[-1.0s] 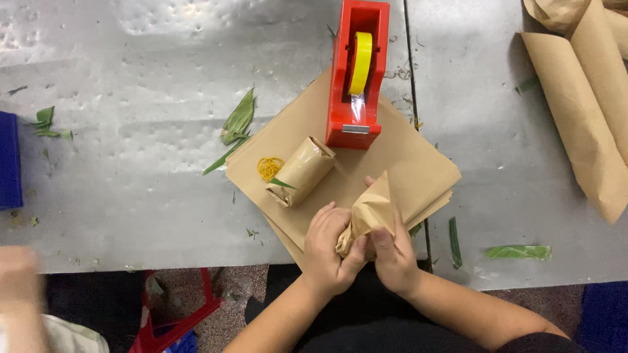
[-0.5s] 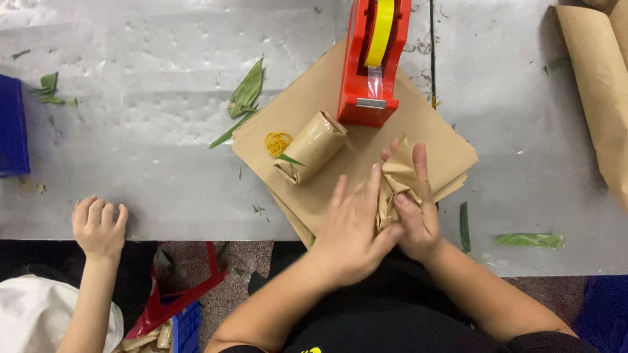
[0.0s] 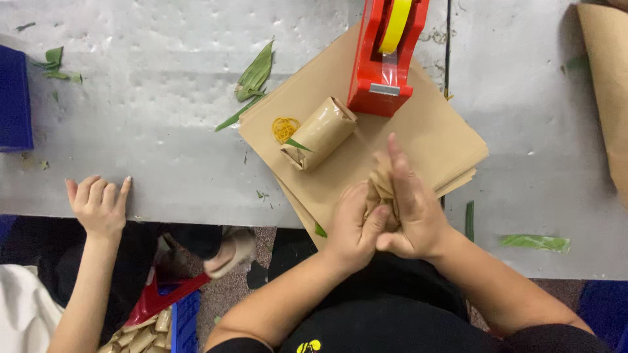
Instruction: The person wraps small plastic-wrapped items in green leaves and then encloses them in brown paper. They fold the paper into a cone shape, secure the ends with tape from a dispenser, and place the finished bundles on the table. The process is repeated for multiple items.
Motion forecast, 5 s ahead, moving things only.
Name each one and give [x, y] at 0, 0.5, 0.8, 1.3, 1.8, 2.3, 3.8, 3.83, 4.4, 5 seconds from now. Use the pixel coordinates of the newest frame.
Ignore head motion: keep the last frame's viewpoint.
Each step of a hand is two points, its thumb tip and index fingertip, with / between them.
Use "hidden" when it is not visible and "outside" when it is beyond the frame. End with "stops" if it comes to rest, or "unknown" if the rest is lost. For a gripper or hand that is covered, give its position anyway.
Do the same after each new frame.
brown paper-wrapped bundle: [383, 196] [386, 198] [380, 206] [384, 198] [381, 205] [377, 207] [382, 149] [382, 146] [399, 167] [245, 186]
left hand: [390, 209]/[389, 192] [395, 205]/[401, 203] [382, 198]/[397, 177] [377, 202]/[392, 178] [378, 210]/[376, 208] [378, 206]/[372, 190] [376, 143]/[385, 120] [374, 139]/[383, 120] [408, 190]/[393, 149] [255, 209]/[269, 175]
right hand: [380, 237]/[402, 158] [387, 185]/[369, 163] [379, 216]/[361, 177] [388, 203]/[378, 175] [382, 208]/[384, 208] [385, 215]/[390, 180] [381, 174]/[381, 172] [381, 172]/[382, 170] [409, 185]/[401, 167] [287, 113]/[287, 112]

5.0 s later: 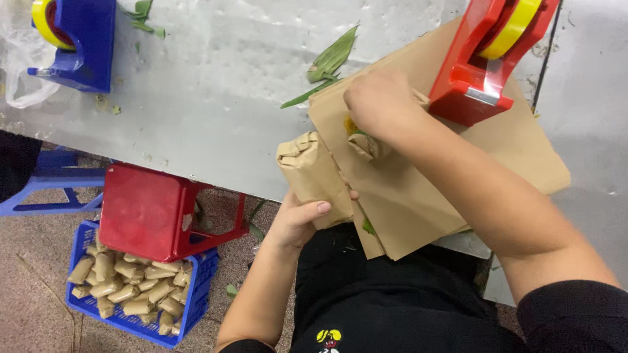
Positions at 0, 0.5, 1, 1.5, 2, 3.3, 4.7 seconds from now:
brown paper-wrapped bundle: [315, 179] [314, 163] [382, 220] [354, 185] [451, 257] hidden hidden
taped brown paper-wrapped bundle: [373, 143] [373, 143] [373, 143] [373, 143] [373, 143] [285, 166] [459, 248]
yellow rubber band: hidden hidden hidden [354, 213] [426, 274] hidden hidden
left hand: [324, 205]/[337, 172] [333, 204]/[339, 166] [370, 259]/[363, 205] [390, 225]/[377, 178] [416, 285]/[437, 197] [310, 198]/[314, 159] [456, 275]/[464, 188]
right hand: [361, 112]/[361, 110] [361, 148]/[362, 143] [468, 256]/[431, 231] [499, 288]/[475, 257] [451, 283]/[461, 226] [372, 141]/[369, 135] [481, 277]/[488, 223]

